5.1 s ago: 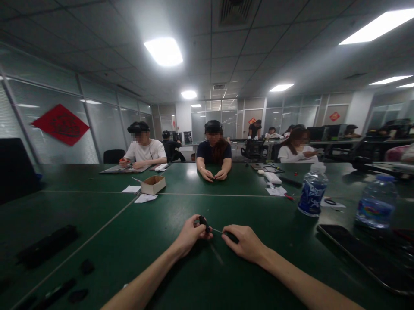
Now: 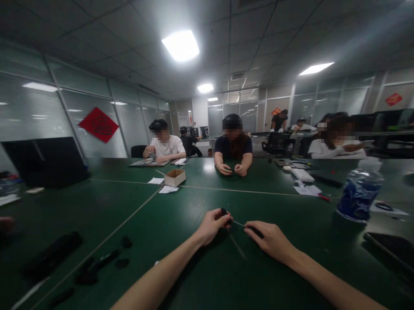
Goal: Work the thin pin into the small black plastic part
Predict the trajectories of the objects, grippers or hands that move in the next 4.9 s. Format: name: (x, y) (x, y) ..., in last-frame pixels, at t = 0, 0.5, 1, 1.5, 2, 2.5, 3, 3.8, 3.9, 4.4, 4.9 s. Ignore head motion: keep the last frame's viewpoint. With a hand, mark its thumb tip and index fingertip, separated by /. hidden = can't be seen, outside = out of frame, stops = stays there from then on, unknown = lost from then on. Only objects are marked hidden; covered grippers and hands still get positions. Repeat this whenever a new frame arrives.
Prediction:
thin metal pin tool with black handle: (248, 226) (249, 229) (246, 231) (250, 226) (249, 224) (248, 228) (249, 226) (249, 226) (250, 226) (255, 214) (249, 226)
right hand: (247, 230)/(243, 228) (247, 231)/(243, 229) (247, 238)/(244, 231) (247, 228)/(244, 226) (248, 229)/(245, 226) (249, 230)/(243, 227) (250, 226)/(244, 223) (248, 229)/(244, 228) (249, 228)/(244, 227) (253, 217)/(248, 215) (248, 228)/(244, 228)

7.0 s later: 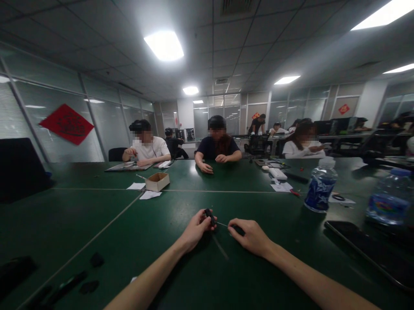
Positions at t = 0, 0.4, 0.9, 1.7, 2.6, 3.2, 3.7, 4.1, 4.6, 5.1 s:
left hand: (213, 216)/(213, 212) (217, 222)/(216, 215) (212, 224)/(216, 211) (211, 225)/(215, 220) (212, 226)/(214, 216) (213, 218)/(213, 213) (212, 216)/(214, 215) (213, 219)/(215, 214) (214, 220)/(215, 215) (214, 220)/(216, 220)

